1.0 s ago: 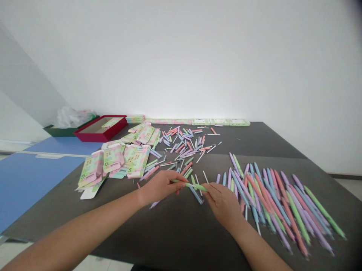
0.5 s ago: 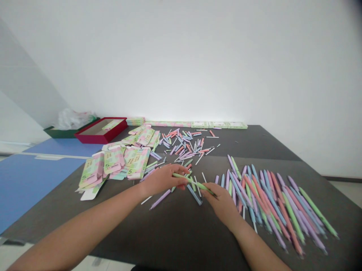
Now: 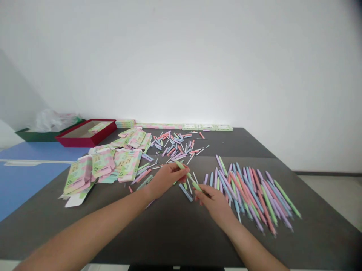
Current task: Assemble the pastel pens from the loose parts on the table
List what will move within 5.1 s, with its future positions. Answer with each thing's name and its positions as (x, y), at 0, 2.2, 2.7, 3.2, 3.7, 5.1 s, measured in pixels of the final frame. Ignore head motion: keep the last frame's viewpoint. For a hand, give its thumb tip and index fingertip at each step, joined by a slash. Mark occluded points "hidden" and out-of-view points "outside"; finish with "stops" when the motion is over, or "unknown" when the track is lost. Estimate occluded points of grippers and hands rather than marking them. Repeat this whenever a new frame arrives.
sage green front pen barrel: hidden hidden hidden hidden (171, 180) (150, 168)
left hand: (190, 171)/(189, 174) (164, 181)/(167, 175) (165, 188)/(170, 180) (166, 188)/(166, 188) (167, 181)/(170, 179) (146, 166)/(148, 167)
right hand: (197, 192)/(195, 200) (169, 167)/(164, 167) (180, 193)/(179, 186) (179, 185)/(183, 187) (174, 183)/(172, 182) (171, 160)/(172, 163)

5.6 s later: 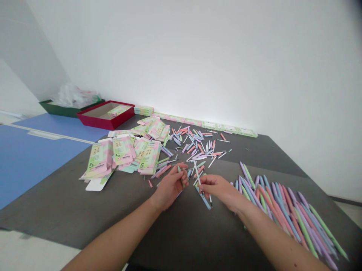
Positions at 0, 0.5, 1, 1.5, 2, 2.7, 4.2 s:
sage green front pen barrel: (180, 171) (181, 173) (182, 177) (171, 160) hidden hidden (208, 170)
white pen refill: (197, 175) (200, 182) (218, 182) (236, 182) (239, 186) (239, 186) (236, 191)
left hand: (185, 173)/(187, 168) (186, 173)/(190, 171) (191, 176)/(192, 181) (179, 162)/(178, 162) (176, 142)/(174, 143) (177, 148)/(175, 145) (220, 170)/(218, 176)
right hand: (199, 187)/(198, 190) (201, 195)/(201, 199) (202, 186)/(200, 194) (229, 180)/(224, 177) (233, 183)/(227, 180) (233, 184)/(227, 180) (233, 188)/(224, 183)

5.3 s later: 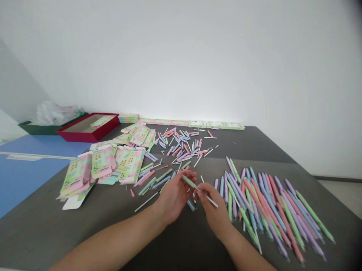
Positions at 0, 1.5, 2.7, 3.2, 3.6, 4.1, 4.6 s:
sage green front pen barrel: (189, 182) (192, 206) (173, 184) (170, 180) (174, 183) (174, 183) (177, 185)
white pen refill: (206, 196) (202, 217) (183, 192) (178, 185) hidden hidden hidden
sage green rear pen barrel: hidden hidden (187, 180) (197, 198) (190, 196) (187, 195) (194, 197)
left hand: (184, 171)/(191, 172) (187, 193)/(194, 202) (178, 179)/(183, 178) (171, 175)/(174, 175) (174, 177)/(179, 178) (173, 177)/(179, 179) (178, 180)/(185, 185)
right hand: (199, 193)/(195, 193) (182, 167)/(181, 166) (186, 181)/(182, 181) (200, 204)/(197, 210) (197, 204)/(194, 205) (192, 201)/(190, 196) (190, 199)/(191, 189)

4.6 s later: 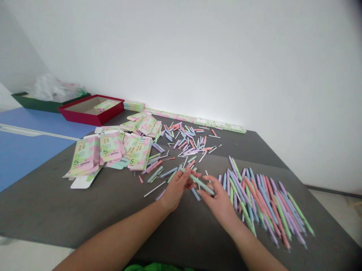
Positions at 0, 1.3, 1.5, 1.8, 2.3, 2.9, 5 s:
sage green front pen barrel: (188, 175) (191, 177) (191, 177) (191, 178) (192, 179) (209, 175) hidden
sage green rear pen barrel: (205, 187) (209, 185) (205, 186) (205, 187) (206, 187) (219, 187) hidden
left hand: (191, 170)/(196, 175) (196, 175)/(201, 178) (196, 175)/(202, 180) (197, 175)/(202, 180) (198, 177)/(203, 181) (205, 186)/(209, 186) unknown
right hand: (201, 189)/(201, 180) (209, 189)/(206, 182) (209, 189)/(203, 190) (211, 189)/(205, 192) (209, 191)/(205, 193) (223, 190)/(217, 192) unknown

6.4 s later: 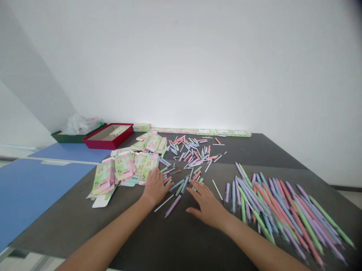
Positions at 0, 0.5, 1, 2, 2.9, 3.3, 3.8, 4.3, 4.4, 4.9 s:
coral rear pen barrel: hidden hidden (168, 192) (168, 194) (211, 183) (227, 182) (226, 183) stops
purple pen barrel: (174, 205) (181, 216) (189, 218) stops
bunch of loose pastel pen barrels: (172, 182) (178, 188) (181, 189) stops
left hand: (172, 184)/(164, 174) (172, 179)/(166, 167) (150, 169)/(147, 160) (165, 197)/(163, 199) (188, 202)/(192, 200) (177, 177)/(177, 177) (186, 176)/(186, 176) (190, 168)/(188, 171) (191, 166)/(190, 170) (200, 194)/(200, 194)
right hand: (189, 211)/(187, 190) (190, 209)/(189, 191) (190, 208)/(189, 192) (193, 233)/(183, 212) (211, 184)/(205, 183) (228, 181)/(222, 181) (227, 183)/(222, 182) (226, 183)/(221, 183) (226, 184)/(221, 183) (218, 187)/(216, 187)

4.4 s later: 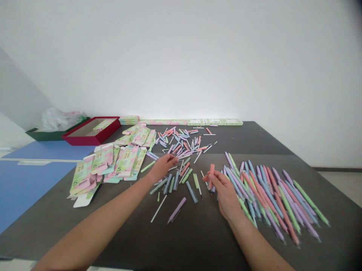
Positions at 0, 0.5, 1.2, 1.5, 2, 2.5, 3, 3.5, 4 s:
coral rear pen barrel: (212, 175) (210, 177) (206, 176) (211, 179) (216, 179) (215, 179) (214, 180) (212, 186) (204, 191)
coral front pen barrel: (184, 169) (184, 169) (187, 168) (193, 167) (207, 173) (206, 173) (205, 172) (202, 178) (195, 182)
white pen refill: hidden hidden hidden hidden hidden hidden hidden (187, 172) (181, 177)
left hand: (178, 160)/(178, 163) (185, 187)/(187, 187) (186, 170)/(181, 175) (192, 173)/(192, 179) (184, 175)/(185, 174) (175, 158)/(175, 160) (182, 158)/(180, 160) (179, 171)/(179, 170) (172, 178)/(172, 176)
right hand: (211, 175)/(206, 175) (203, 180)/(201, 179) (205, 180)/(202, 178) (202, 182)/(201, 180) (205, 178)/(202, 182) (204, 177)/(201, 182) (204, 177)/(201, 183) (202, 184)/(200, 184) (199, 189)/(196, 187)

